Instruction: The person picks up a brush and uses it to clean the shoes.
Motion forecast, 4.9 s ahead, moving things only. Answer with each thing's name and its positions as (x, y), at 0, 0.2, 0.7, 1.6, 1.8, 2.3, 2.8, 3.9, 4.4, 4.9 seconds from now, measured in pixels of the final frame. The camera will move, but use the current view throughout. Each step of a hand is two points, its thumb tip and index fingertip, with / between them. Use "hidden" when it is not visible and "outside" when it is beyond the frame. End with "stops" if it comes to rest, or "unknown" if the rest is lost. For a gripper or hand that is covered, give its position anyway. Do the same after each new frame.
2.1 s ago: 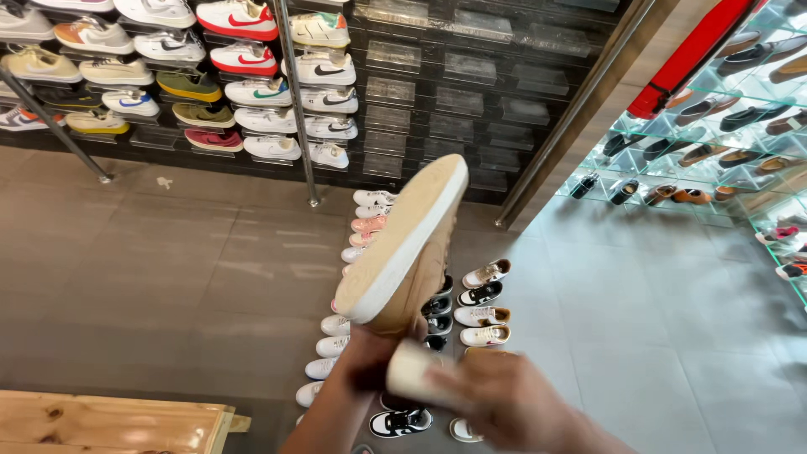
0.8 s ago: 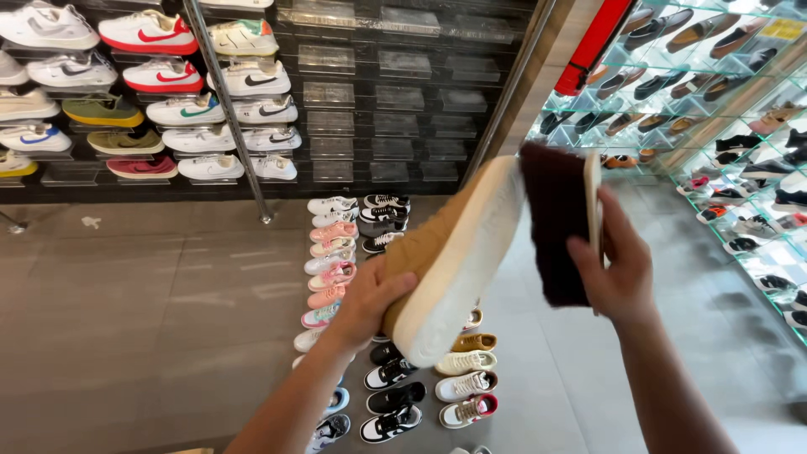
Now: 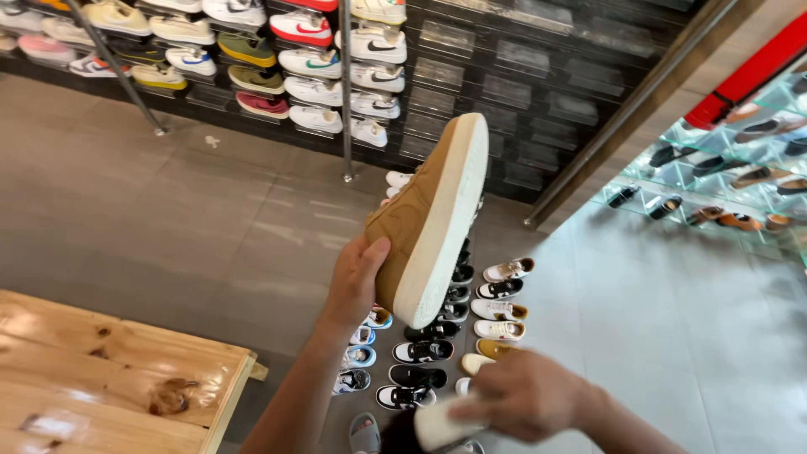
tan sneaker with cream sole: (429, 221) (426, 215) (445, 237) (494, 252) (485, 242) (489, 249) (516, 257) (551, 281) (553, 284) (539, 281)
shoe brush with dark bristles: (435, 426) (488, 284) (481, 340) (566, 235) (554, 343) (604, 425) (609, 429) (623, 408) (620, 413) (632, 332)
left hand: (392, 241)/(406, 251) (407, 260)/(392, 272) (423, 313)/(420, 299) (491, 348)/(478, 332) (485, 341)/(474, 323) (485, 340)/(482, 322) (504, 355)/(503, 334) (519, 369)/(526, 348) (519, 372)/(528, 350) (510, 370)/(514, 352)
right hand: (497, 414)/(468, 404) (527, 326)/(516, 296) (520, 366)/(494, 328) (586, 280)/(583, 247) (606, 359)/(581, 335) (652, 427)/(594, 403) (619, 445)/(556, 330) (631, 424)/(559, 303) (624, 429)/(557, 308) (668, 303)/(600, 281)

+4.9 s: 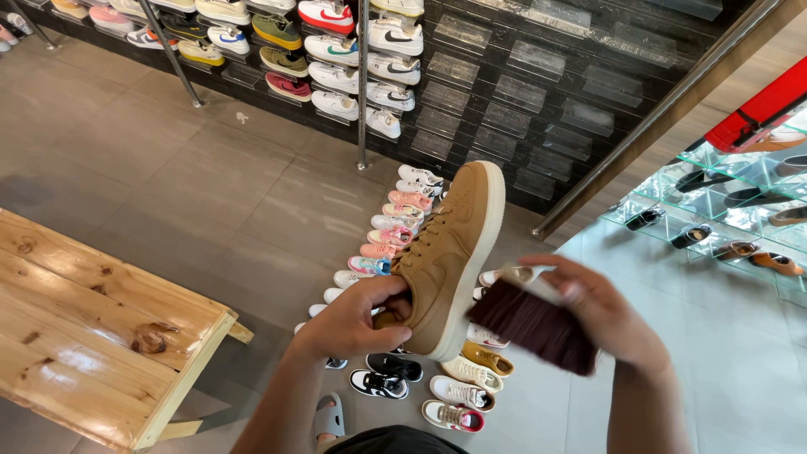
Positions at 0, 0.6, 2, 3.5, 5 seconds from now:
tan sneaker with cream sole: (451, 259) (454, 261) (446, 232) (446, 204) (377, 213)
shoe brush with dark bristles: (536, 322) (573, 249) (538, 264) (480, 322) (424, 193)
left hand: (405, 339)/(415, 323) (406, 343)/(407, 330) (418, 323)/(407, 314) (421, 301)/(410, 292) (350, 291)/(355, 282)
right hand: (568, 293)/(521, 270) (591, 224)/(587, 184) (534, 254)/(539, 194) (483, 333)/(468, 276) (420, 187)/(429, 137)

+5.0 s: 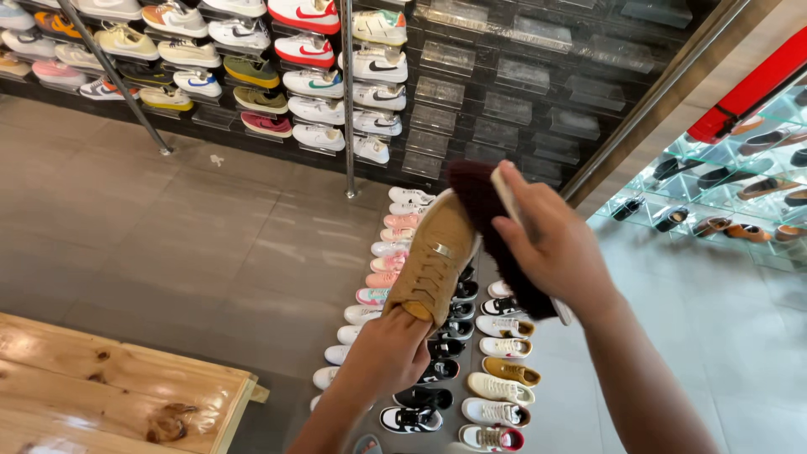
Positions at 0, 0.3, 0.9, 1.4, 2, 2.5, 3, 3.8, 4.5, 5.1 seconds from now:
tan sneaker with cream sole: (435, 259) (421, 244) (440, 274) (442, 268) (442, 279) (448, 265) (416, 249) (400, 277) (412, 287) (423, 284)
shoe brush with dark bristles: (507, 240) (467, 330) (515, 247) (468, 307) (536, 281) (542, 273) (526, 323) (497, 380) (500, 324) (569, 270)
left hand: (422, 346)/(426, 336) (405, 334)/(411, 328) (418, 354)/(431, 339) (423, 351)/(432, 345) (423, 359)/(433, 349) (427, 354)/(440, 340) (422, 342)/(428, 311) (372, 285)/(383, 272) (372, 318)/(401, 306) (376, 318)/(410, 306)
right hand: (502, 234)/(503, 182) (470, 343)/(449, 299) (500, 269)/(492, 226) (484, 334)/(468, 300) (528, 300)/(512, 255) (543, 278)/(555, 225) (524, 323)/(523, 265) (508, 347)/(500, 317) (519, 309)/(529, 277) (576, 241)/(581, 211)

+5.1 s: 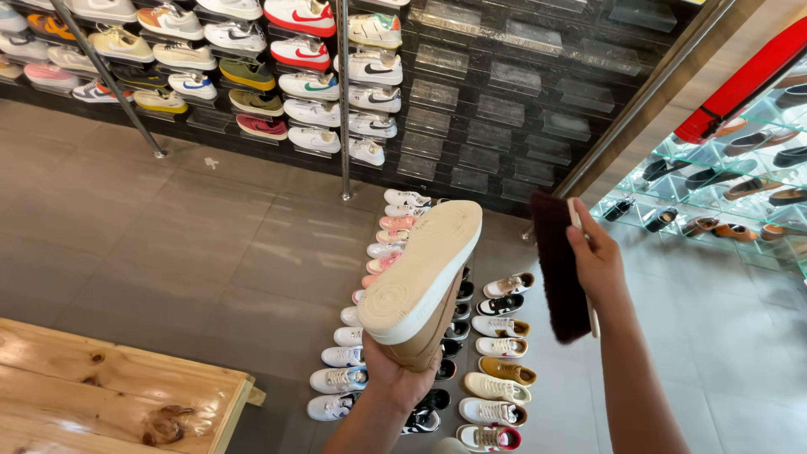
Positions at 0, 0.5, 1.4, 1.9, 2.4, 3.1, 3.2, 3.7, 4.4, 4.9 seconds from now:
tan sneaker with cream sole: (422, 281) (420, 274) (401, 273) (429, 285) (412, 314) (396, 305) (385, 295) (368, 252) (409, 250) (463, 259)
shoe brush with dark bristles: (564, 267) (531, 280) (480, 406) (523, 266) (523, 250) (433, 309) (411, 423) (425, 340) (479, 315) (533, 368)
left hand: (377, 314)/(410, 302) (367, 304)/(396, 292) (367, 295)/(382, 268) (396, 317)/(439, 298) (365, 346)/(401, 299) (365, 346)/(385, 313) (349, 337)/(370, 303) (347, 284)/(357, 262) (389, 281)/(397, 279) (440, 301)/(441, 315)
right hand: (570, 239)/(574, 210) (551, 278)/(560, 225) (503, 431)/(515, 405) (534, 275)/(545, 225) (539, 258)/(540, 207) (466, 344)/(454, 307) (448, 426)/(414, 397) (437, 354)/(418, 304) (511, 329)/(491, 290) (577, 378)/(530, 344)

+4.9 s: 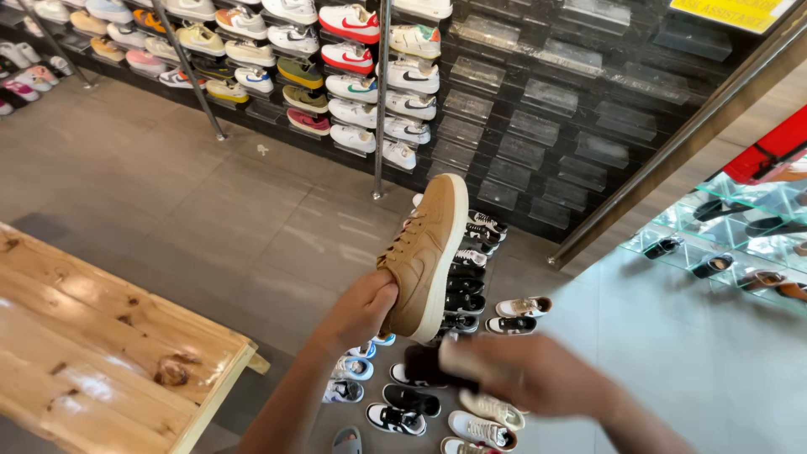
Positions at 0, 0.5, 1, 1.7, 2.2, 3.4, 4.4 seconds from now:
tan sneaker with cream sole: (424, 259) (435, 274) (470, 259) (455, 249) (465, 251) (493, 316) (489, 303)
shoe brush with dark bristles: (451, 366) (498, 440) (569, 422) (516, 385) (536, 379) (589, 299) (562, 236)
left hand: (394, 293)/(395, 308) (417, 332)/(412, 341) (450, 318)/(446, 330) (449, 312)/(449, 326) (457, 316)/(456, 330) (457, 362)/(455, 368) (463, 346)/(452, 358)
right hand: (488, 382)/(457, 344) (529, 444)/(493, 419) (574, 394)/(550, 361) (514, 382)/(503, 318) (550, 367)/(533, 312) (592, 279)/(585, 237) (556, 238)/(537, 210)

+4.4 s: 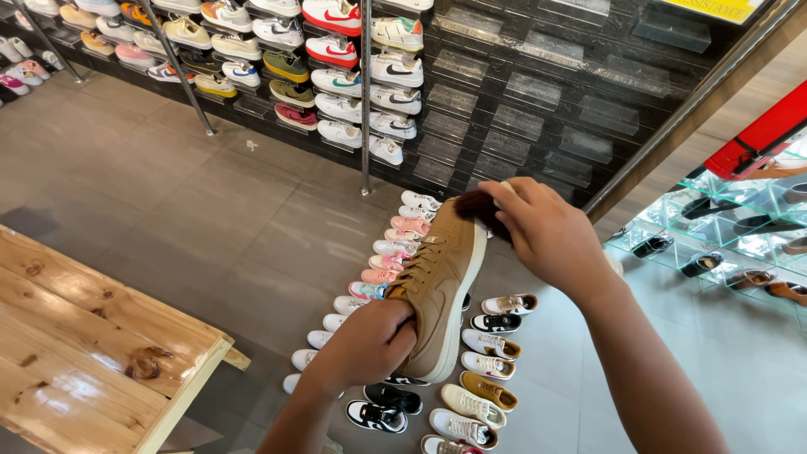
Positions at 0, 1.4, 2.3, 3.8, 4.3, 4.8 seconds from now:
tan sneaker with cream sole: (439, 290) (421, 255) (424, 213) (389, 200) (385, 240) (390, 265)
shoe brush with dark bristles: (511, 221) (481, 181) (447, 232) (400, 304) (421, 216) (460, 195)
left hand: (410, 333)/(398, 345) (393, 319)/(381, 336) (388, 274)/(382, 282) (376, 248)/(375, 256) (353, 260)/(364, 257) (339, 274)/(380, 261)
right hand: (504, 222)/(486, 194) (488, 213)/(468, 175) (457, 236)/(438, 228) (409, 292)/(398, 271) (428, 234)/(424, 207) (462, 205)/(463, 177)

